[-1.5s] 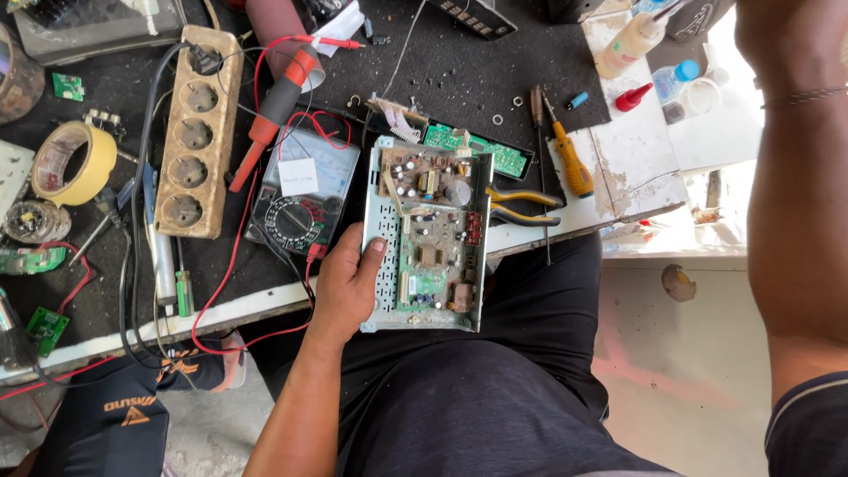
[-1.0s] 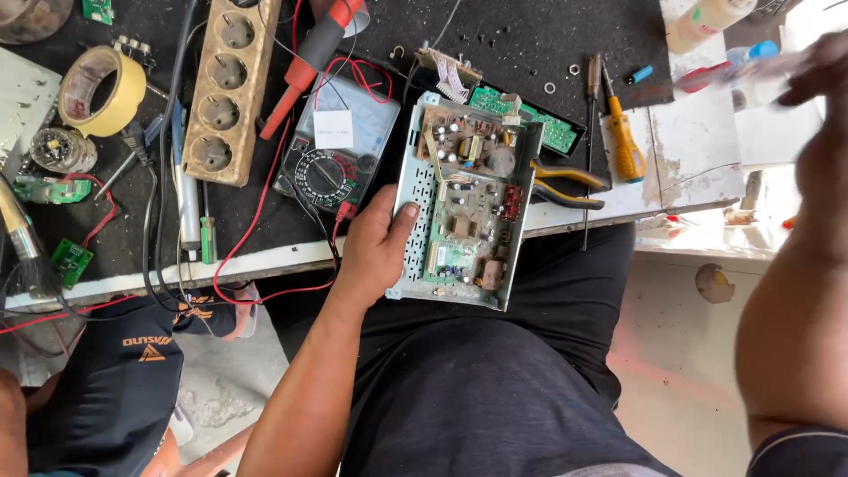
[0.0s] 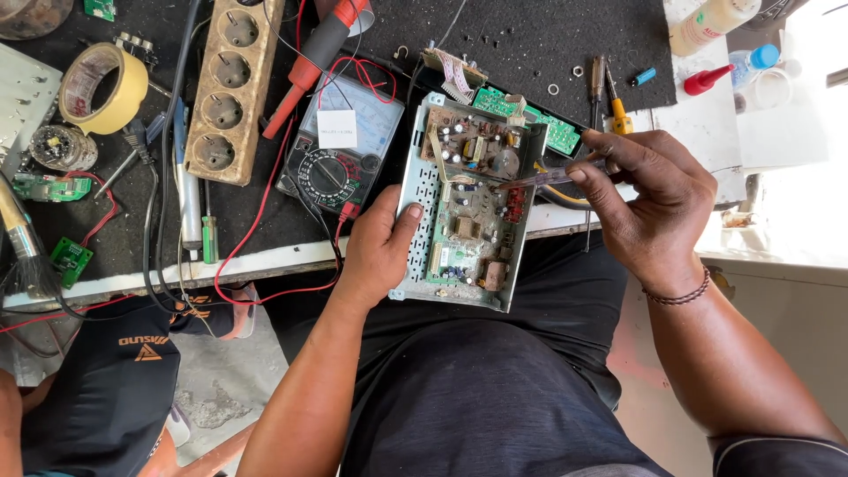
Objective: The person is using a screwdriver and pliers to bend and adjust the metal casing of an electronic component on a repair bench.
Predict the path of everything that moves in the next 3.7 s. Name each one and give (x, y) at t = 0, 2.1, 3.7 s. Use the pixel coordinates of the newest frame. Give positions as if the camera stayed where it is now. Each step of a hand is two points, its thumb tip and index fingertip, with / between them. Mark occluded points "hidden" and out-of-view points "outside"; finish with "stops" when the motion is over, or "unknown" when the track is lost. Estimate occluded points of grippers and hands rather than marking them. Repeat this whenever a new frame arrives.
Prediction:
clear purple-handled screwdriver: (559, 175) outside (692, 116)
left hand: (416, 206)/(423, 196) (440, 220)/(428, 200) (439, 217)/(426, 193)
right hand: (573, 165)/(592, 137) outside (743, 102)/(773, 53)

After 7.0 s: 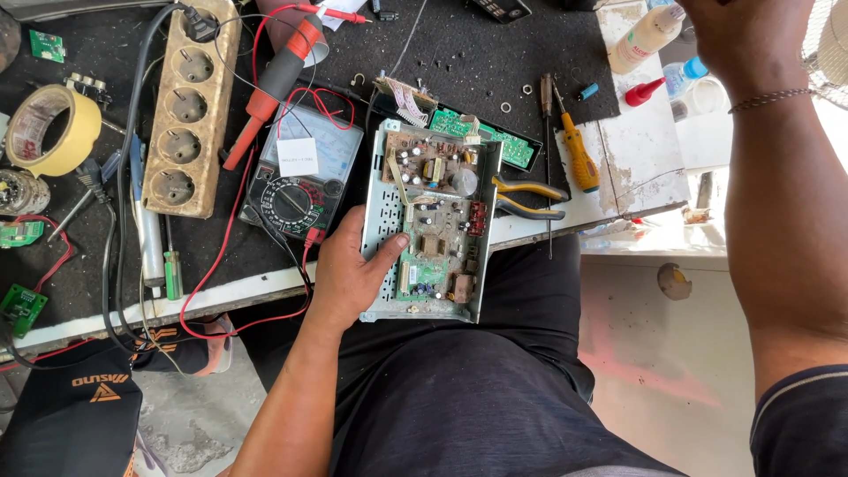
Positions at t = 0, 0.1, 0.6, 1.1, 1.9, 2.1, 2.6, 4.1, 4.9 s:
clear purple-handled screwdriver: hidden hidden hidden (619, 123) (492, 190) (496, 190) (497, 192) (694, 5) outside

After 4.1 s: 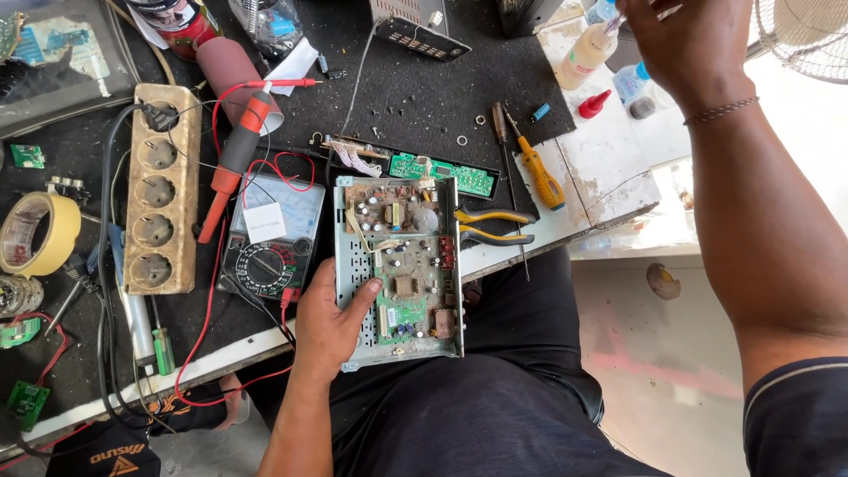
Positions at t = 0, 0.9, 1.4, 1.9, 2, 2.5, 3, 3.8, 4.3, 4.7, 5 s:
clear purple-handled screwdriver: (616, 23) (627, 6) (594, 78) (560, 150) (499, 217) (448, 239) (448, 241) hidden hidden hidden (635, 13)
right hand: outside (607, 15)/outside unknown

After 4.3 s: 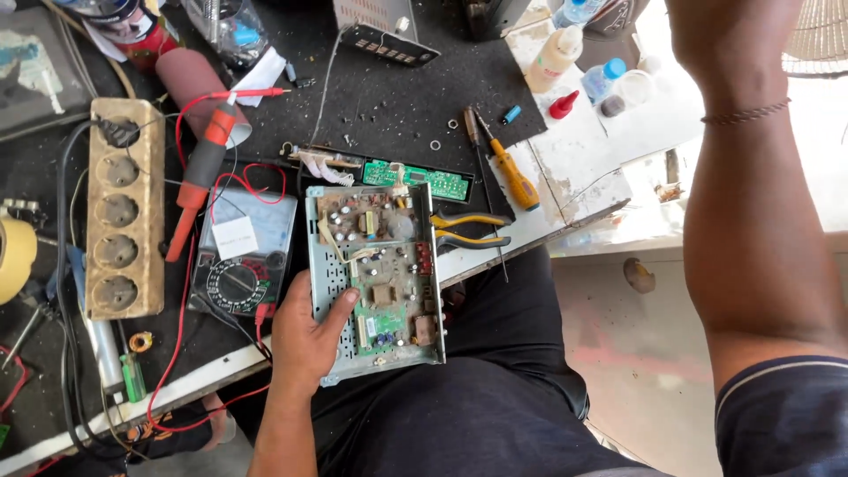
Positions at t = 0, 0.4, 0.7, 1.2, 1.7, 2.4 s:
clear purple-handled screwdriver: hidden hidden (601, 14) (587, 21) (532, 98) (427, 244)

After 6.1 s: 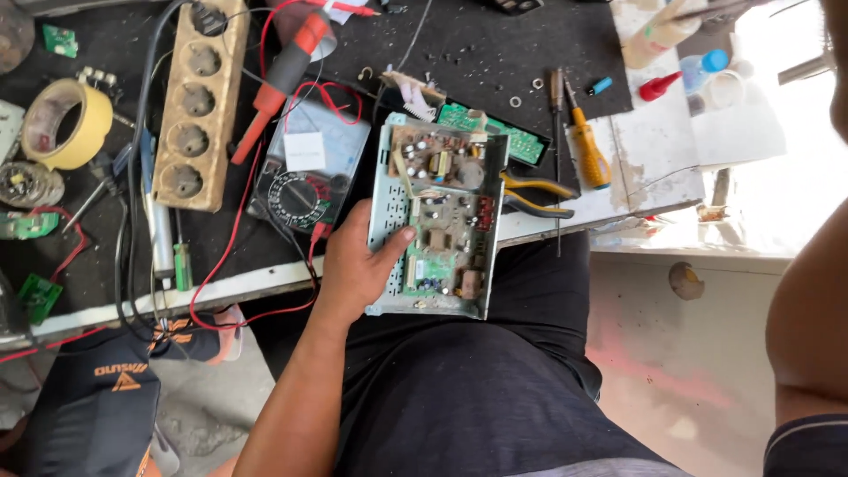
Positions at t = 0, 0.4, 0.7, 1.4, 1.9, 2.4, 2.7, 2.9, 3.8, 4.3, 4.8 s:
metal chassis with circuit boards: (436, 220) (438, 217) (439, 213) (438, 214) (433, 218) (439, 214) (440, 215) (440, 217) (426, 243) (428, 248) (441, 216)
clear purple-handled screwdriver: hidden (413, 196) (390, 203) (342, 209) (703, 117) (612, 101) (593, 106) stops
black front panel with green circuit board: (481, 127) (481, 127) (481, 127) (481, 127) (481, 127) (481, 127) (481, 127) (481, 127) (481, 127) (478, 116) (480, 81)
left hand: (415, 228)/(396, 212) (409, 228)/(394, 210) (409, 226)/(395, 211) (408, 228)/(395, 207) (408, 228)/(395, 211) (398, 221)/(393, 206) (395, 222)/(393, 201) (394, 221)/(394, 203) (381, 236)/(383, 223) (383, 240)/(389, 221) (387, 214)/(393, 197)

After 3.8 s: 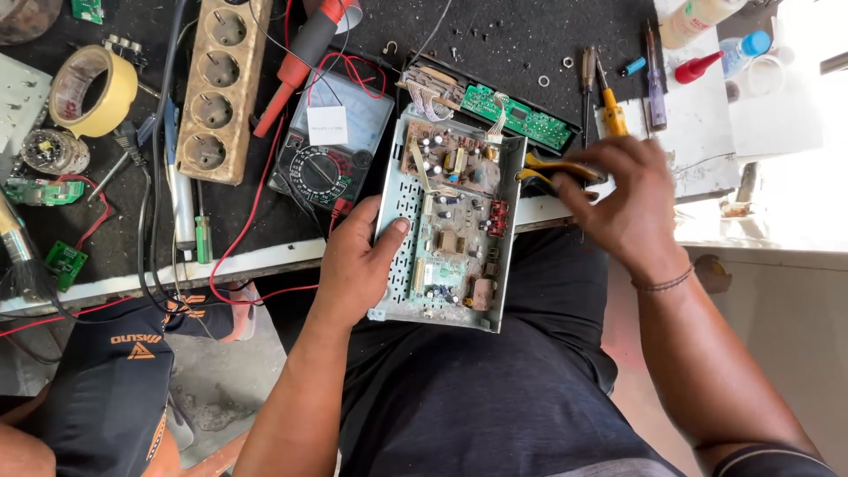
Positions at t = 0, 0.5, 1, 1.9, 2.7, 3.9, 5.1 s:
metal chassis with circuit boards: (448, 224) (449, 229) (463, 198) (464, 198) (458, 227) (457, 171) (456, 169)
black front panel with green circuit board: (502, 111) (505, 95) (509, 58) (440, 25) (511, 69) stops
left hand: (403, 216)/(404, 203) (404, 220)/(409, 202) (408, 194)/(413, 178) (412, 199)/(407, 174) (400, 231)/(400, 199) (409, 182)/(392, 145) (433, 178)/(388, 136)
right hand: (555, 175)/(568, 155) (553, 106)/(550, 90) (556, 93)/(567, 57) (468, 76)/(418, 39) (556, 186)/(556, 131) (528, 241)/(531, 208) (573, 64)/(601, 54)

